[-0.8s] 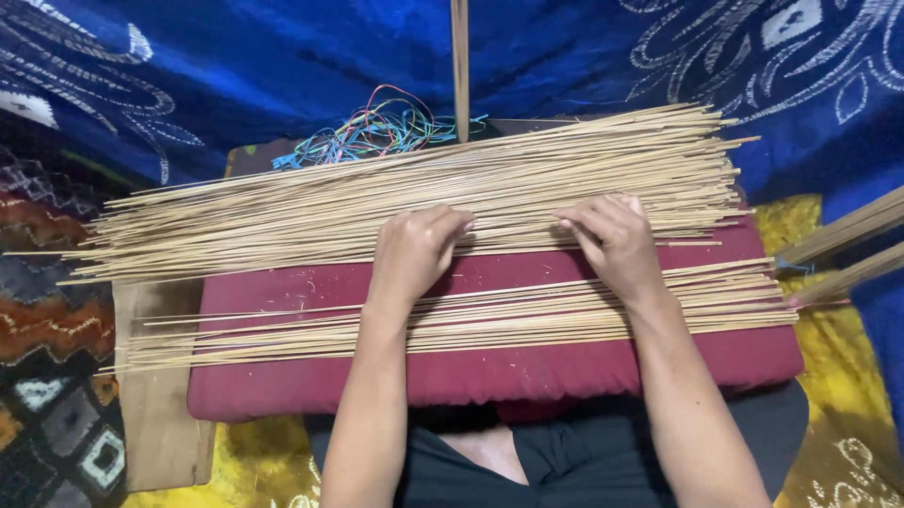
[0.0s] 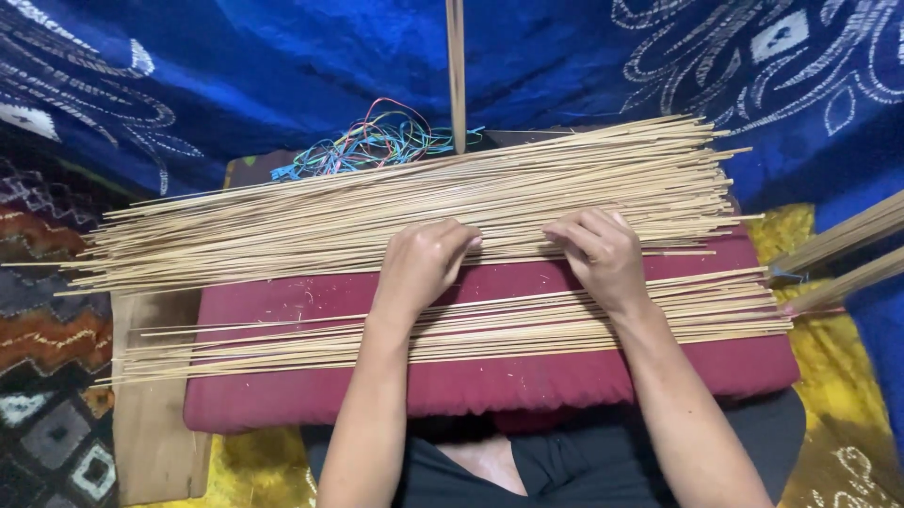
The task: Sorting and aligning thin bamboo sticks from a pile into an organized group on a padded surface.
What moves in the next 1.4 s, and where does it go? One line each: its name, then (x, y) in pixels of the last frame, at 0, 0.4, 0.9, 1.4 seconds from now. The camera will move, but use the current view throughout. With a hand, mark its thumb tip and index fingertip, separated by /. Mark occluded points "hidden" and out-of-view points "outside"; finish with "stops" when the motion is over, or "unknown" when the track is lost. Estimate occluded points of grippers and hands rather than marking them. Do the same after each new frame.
left hand: (471, 243)/(476, 239) (450, 235)/(455, 232) (449, 242)/(458, 238) (447, 250)/(455, 247)
right hand: (555, 232)/(545, 234) (576, 222)/(566, 228) (570, 228)/(564, 227) (579, 239)/(569, 238)

